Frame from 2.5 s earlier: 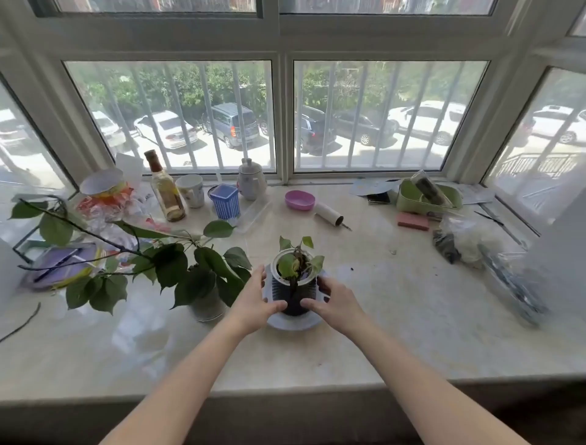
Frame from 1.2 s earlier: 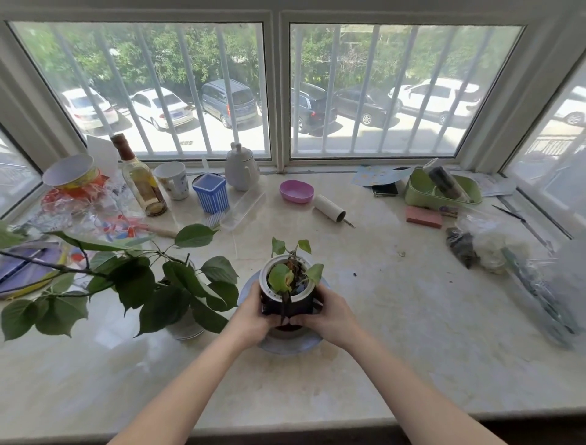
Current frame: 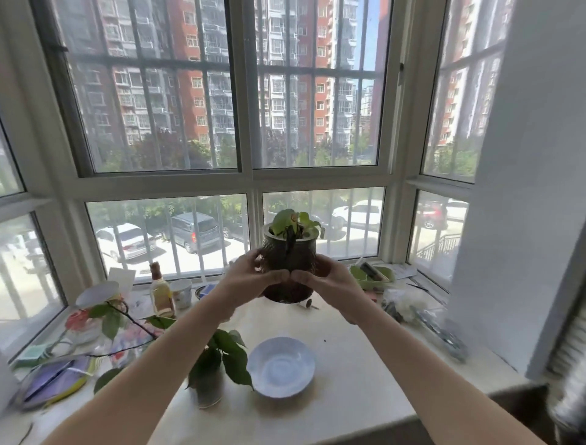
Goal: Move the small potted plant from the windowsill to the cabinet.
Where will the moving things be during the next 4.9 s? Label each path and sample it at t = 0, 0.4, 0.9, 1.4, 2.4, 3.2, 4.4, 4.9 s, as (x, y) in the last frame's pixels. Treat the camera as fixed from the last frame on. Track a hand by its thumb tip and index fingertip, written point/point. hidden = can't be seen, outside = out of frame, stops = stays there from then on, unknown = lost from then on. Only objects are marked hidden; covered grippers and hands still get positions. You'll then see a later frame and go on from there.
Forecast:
small plant in dark textured pot: (289, 257) (347, 239) outside hidden hidden hidden hidden hidden
left hand: (290, 272)/(282, 254) (346, 253)/(334, 231) outside/(574, 249) unknown
right hand: (291, 274)/(294, 260) (349, 255)/(352, 242) outside unknown

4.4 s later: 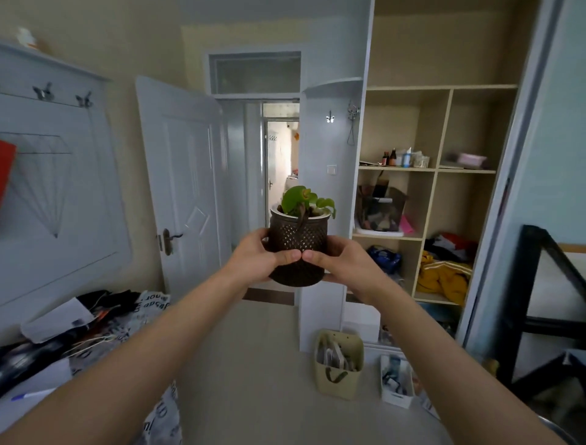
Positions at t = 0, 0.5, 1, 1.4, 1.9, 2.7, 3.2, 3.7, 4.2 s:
small plant in dark textured pot: (299, 239) (286, 212) (269, 192) (275, 184) (271, 178) (275, 173) (286, 169) (301, 168) (318, 170)
left hand: (303, 252)/(284, 231) (288, 216)/(276, 206) (268, 195)/(263, 187) (275, 188)/(269, 182) (270, 181)/(266, 176) (274, 174)/(271, 171) (285, 170)/(284, 168) (300, 170)/(303, 168) (317, 173)/(321, 170)
right hand: (304, 254)/(308, 240) (289, 218)/(294, 212) (269, 196)/(276, 193) (276, 187)/(280, 184) (271, 180)/(274, 179) (275, 175)/(279, 175) (285, 171)/(290, 171) (300, 171)/(305, 171) (317, 173)/(322, 172)

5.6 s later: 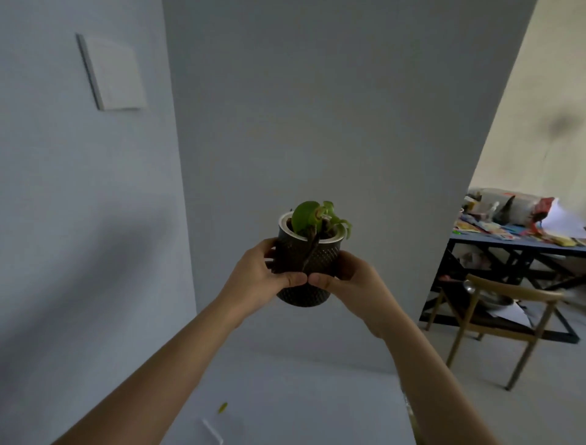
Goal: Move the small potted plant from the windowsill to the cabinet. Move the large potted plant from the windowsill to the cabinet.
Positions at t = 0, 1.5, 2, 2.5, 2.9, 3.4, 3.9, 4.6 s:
small plant in dark textured pot: (309, 256) (316, 391) (316, 390) (315, 389) (315, 389) (315, 389) (315, 389) hidden
left hand: (307, 276)/(288, 238) (316, 417)/(302, 383) (316, 417)/(301, 382) (297, 385)/(288, 352) (300, 319)/(296, 293) (333, 229)/(332, 213) (496, 164)/(488, 163) outside
right hand: (312, 278)/(316, 256) (320, 417)/(324, 385) (320, 417)/(324, 385) (336, 391)/(348, 355) (343, 330)/(349, 306) (393, 243)/(396, 233) (570, 183)/(561, 178) outside

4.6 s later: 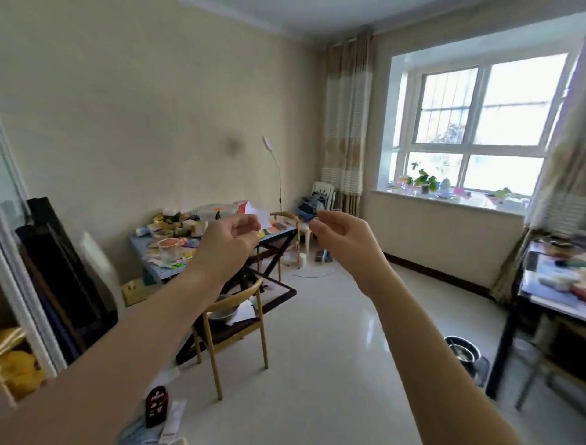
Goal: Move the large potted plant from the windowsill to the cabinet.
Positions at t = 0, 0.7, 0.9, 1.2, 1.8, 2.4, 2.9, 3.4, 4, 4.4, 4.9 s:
left hand: (258, 232)/(261, 218) (360, 185)/(365, 176) (388, 188)/(391, 179) (421, 180)/(422, 173) (408, 171)/(409, 167) (404, 163)/(405, 159) (407, 153)/(407, 150) (401, 149)/(402, 148) (412, 146)/(413, 145) (423, 143)/(423, 142) (421, 144)/(422, 143)
right hand: (311, 223)/(315, 211) (409, 175)/(419, 171) (425, 176)/(434, 173) (453, 173)/(459, 169) (427, 163)/(431, 160) (415, 157)/(419, 155) (419, 150)/(421, 149) (417, 147)/(419, 145) (426, 147)/(427, 147) (435, 146)/(437, 145) (432, 145)/(434, 144)

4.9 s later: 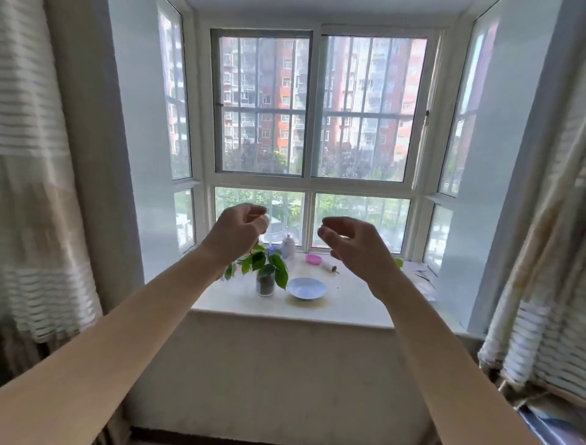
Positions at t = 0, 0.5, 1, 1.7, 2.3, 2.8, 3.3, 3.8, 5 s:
large leafy plant in clear pot: (265, 269) (265, 269) (265, 269) (265, 269) (265, 269) (265, 269) (265, 268) (267, 259) (317, 186)
left hand: (267, 219)/(268, 211) (247, 214)/(249, 211) (237, 196)/(238, 194) (244, 213)/(246, 209) (252, 265)/(251, 258) (259, 283)/(254, 274) (262, 282)/(262, 274) (264, 273)/(264, 266) (312, 199)/(310, 196)
right hand: (320, 229)/(322, 220) (281, 217)/(285, 212) (256, 199)/(259, 196) (258, 212)/(264, 210) (264, 263)/(272, 260) (266, 283)/(277, 281) (266, 281)/(269, 276) (269, 273)/(272, 268) (314, 199)/(319, 198)

